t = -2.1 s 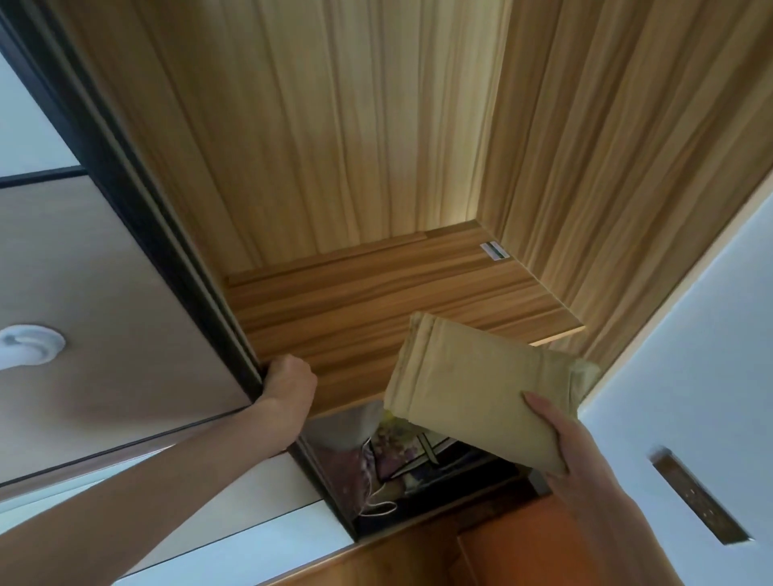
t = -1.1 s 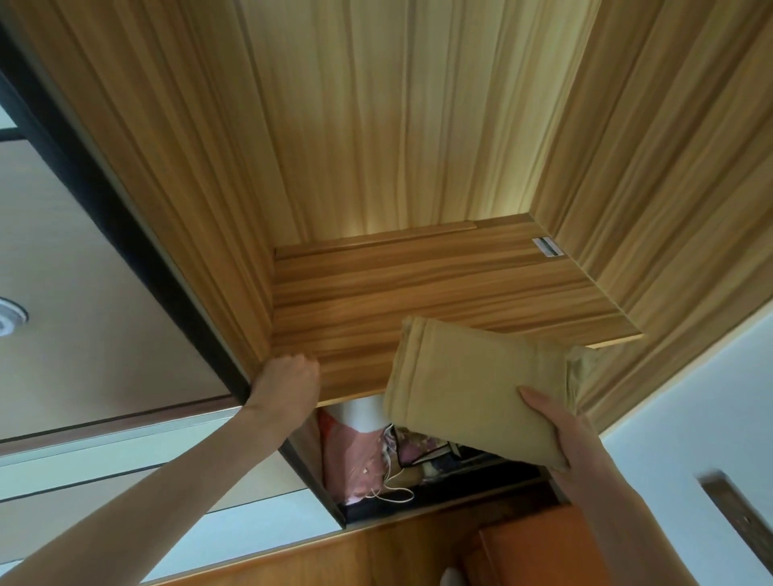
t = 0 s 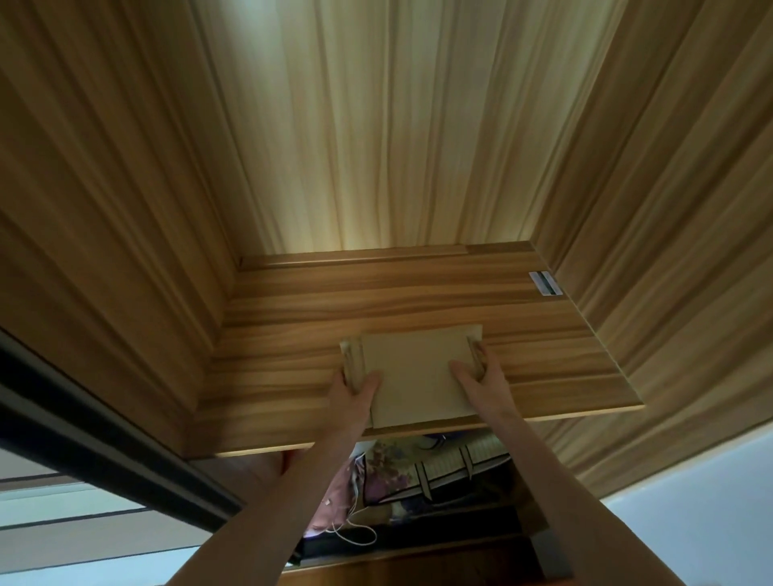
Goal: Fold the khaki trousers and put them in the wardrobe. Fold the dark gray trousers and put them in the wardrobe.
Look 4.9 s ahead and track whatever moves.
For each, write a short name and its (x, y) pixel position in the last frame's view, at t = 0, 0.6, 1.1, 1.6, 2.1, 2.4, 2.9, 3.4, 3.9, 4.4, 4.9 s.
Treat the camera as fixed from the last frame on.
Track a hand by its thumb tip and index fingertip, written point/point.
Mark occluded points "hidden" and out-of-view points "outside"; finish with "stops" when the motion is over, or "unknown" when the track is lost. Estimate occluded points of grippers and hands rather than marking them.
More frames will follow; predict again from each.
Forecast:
left hand: (378, 373)/(360, 367) (370, 373)/(357, 348) (388, 391)/(385, 353) outside unknown
right hand: (453, 361)/(477, 343) (453, 368)/(471, 345) (461, 435)/(500, 400) outside unknown

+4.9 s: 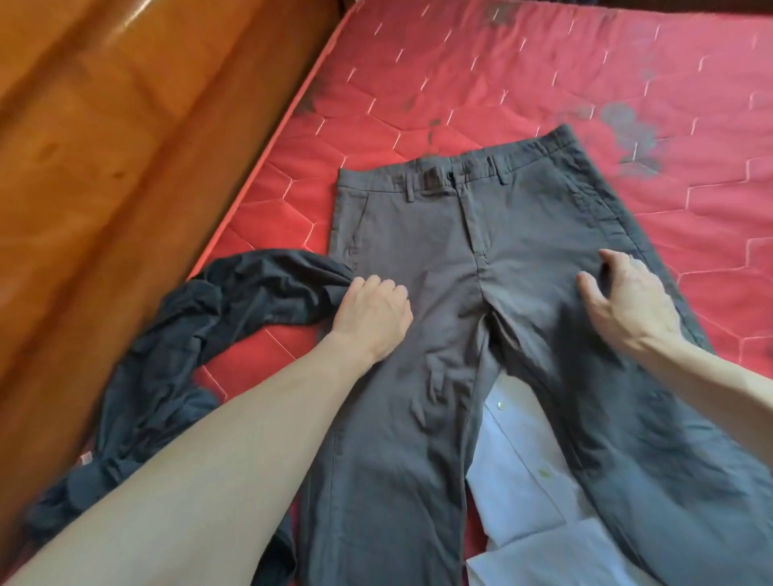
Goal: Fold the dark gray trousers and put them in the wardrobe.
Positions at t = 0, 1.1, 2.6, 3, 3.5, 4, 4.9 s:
crumpled black garment: (163, 375) (136, 416) stops
left hand: (403, 297)/(391, 303) (378, 290)/(357, 276) unknown
right hand: (581, 279)/(602, 258) (606, 242)/(629, 240) unknown

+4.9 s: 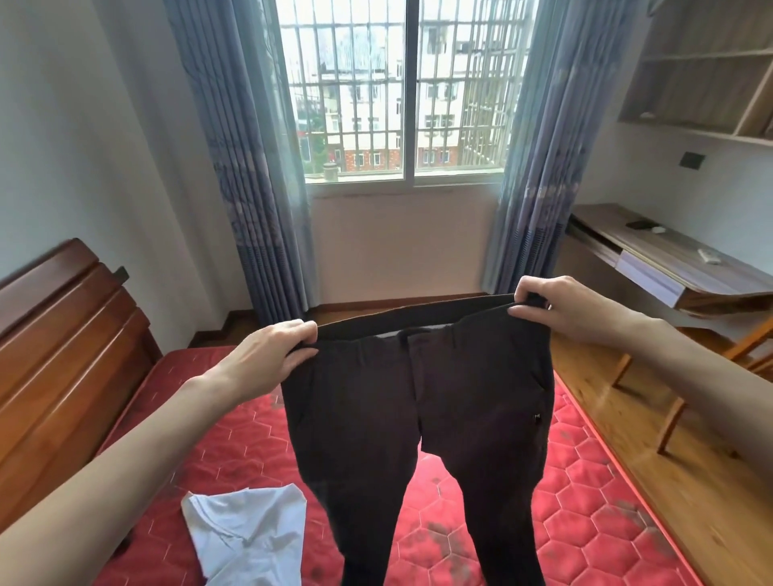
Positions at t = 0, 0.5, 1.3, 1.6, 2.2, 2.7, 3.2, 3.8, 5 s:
dark gray trousers: (420, 429) (423, 392) (396, 472) (389, 477) (378, 412) (407, 423) (402, 372) (379, 270) (425, 506)
left hand: (316, 348)/(303, 351) (339, 286)/(327, 294) (377, 308)/(381, 307) (420, 327)/(392, 316) (331, 325)/(341, 293) (346, 302)/(326, 306) (357, 281)/(384, 269) (338, 159)/(345, 148) outside
right hand: (509, 310)/(521, 310) (496, 274)/(500, 267) (399, 322)/(389, 300) (425, 310)/(378, 296) (422, 308)/(417, 284) (432, 290)/(433, 271) (469, 281)/(452, 277) (418, 150)/(416, 154) outside

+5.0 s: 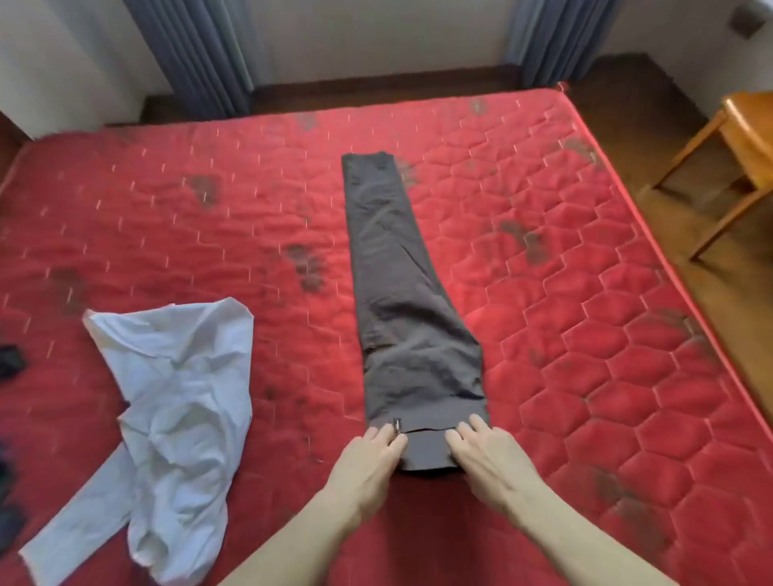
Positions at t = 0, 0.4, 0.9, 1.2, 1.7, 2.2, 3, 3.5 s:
dark gray trousers: (408, 320) (416, 360) (422, 379) (423, 385) (422, 380) (424, 383) (415, 360) (415, 355)
left hand: (372, 467)/(396, 446) (414, 560)/(415, 534) (424, 474)/(415, 435) (406, 509)/(407, 461) (382, 502)/(412, 459) (399, 510)/(416, 452) (390, 399)/(385, 425) (414, 405)/(407, 374)
right hand: (486, 499)/(466, 468) (486, 575)/(483, 544) (435, 460)/(437, 424) (466, 477)/(458, 441) (497, 481)/(466, 451) (474, 466)/(454, 448) (468, 395)/(475, 411) (445, 389)/(445, 364)

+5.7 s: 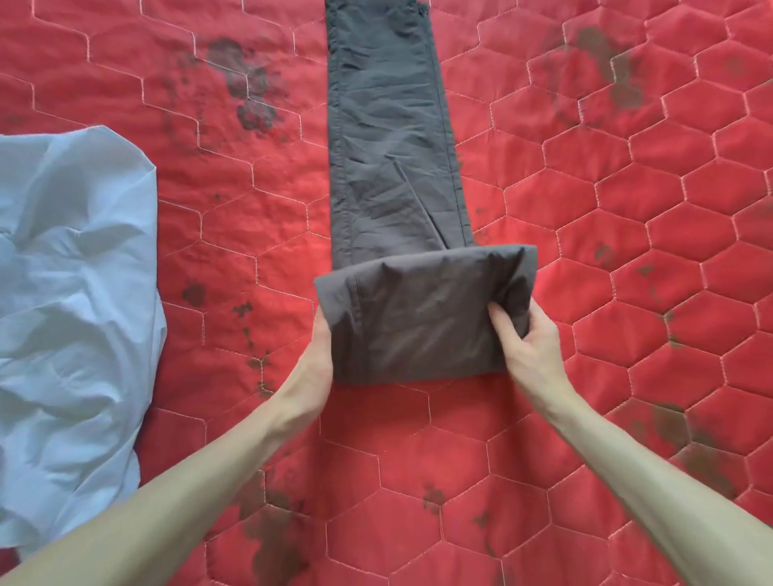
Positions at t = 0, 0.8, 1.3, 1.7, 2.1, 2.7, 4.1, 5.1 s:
dark gray trousers: (417, 296) (419, 284) (418, 281) (420, 283) (422, 278) (425, 246) (408, 204) (409, 212)
left hand: (329, 293)/(344, 300) (351, 317)/(331, 279) (405, 381)/(383, 295) (375, 382)/(391, 307) (360, 352)/(401, 291) (328, 254)/(343, 252) (378, 239)/(371, 191) (335, 273)/(376, 229)
right hand: (490, 306)/(487, 309) (500, 287)/(525, 251) (442, 351)/(464, 278) (482, 372)/(464, 309) (492, 356)/(480, 314) (497, 262)/(507, 243) (415, 230)/(423, 186) (465, 287)/(430, 226)

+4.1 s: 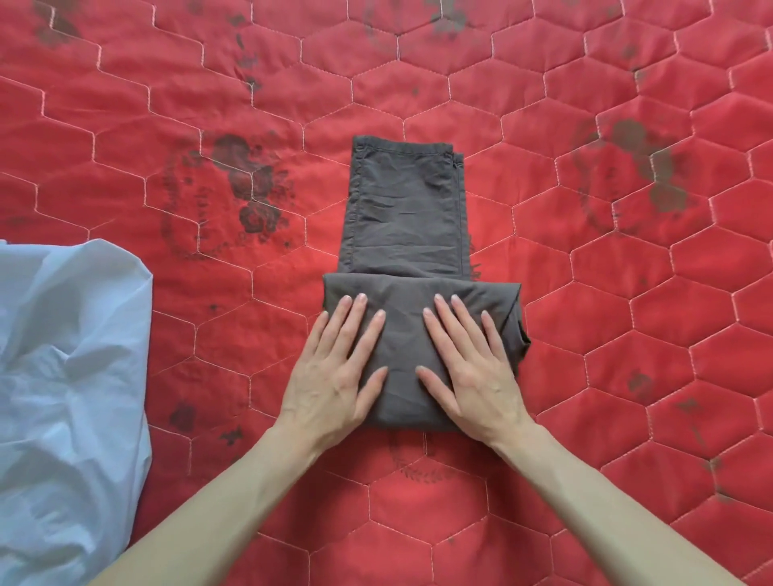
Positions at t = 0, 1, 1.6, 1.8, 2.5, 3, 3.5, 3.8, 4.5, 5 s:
dark gray trousers: (417, 329) (417, 340) (411, 495) (410, 499) (385, 425) (374, 427) (375, 475) hidden hidden hidden
left hand: (382, 366)/(376, 313) (332, 411)/(380, 359) (336, 539)/(332, 518) (314, 503)/(308, 492) (334, 408)/(280, 405) (340, 415)/(326, 421) (326, 475)/(332, 440) unknown
right hand: (423, 359)/(435, 308) (478, 423)/(441, 353) (503, 525)/(499, 501) (487, 485)/(492, 442) (457, 387)/(502, 346) (433, 404)/(455, 382) (428, 459)/(434, 406) unknown

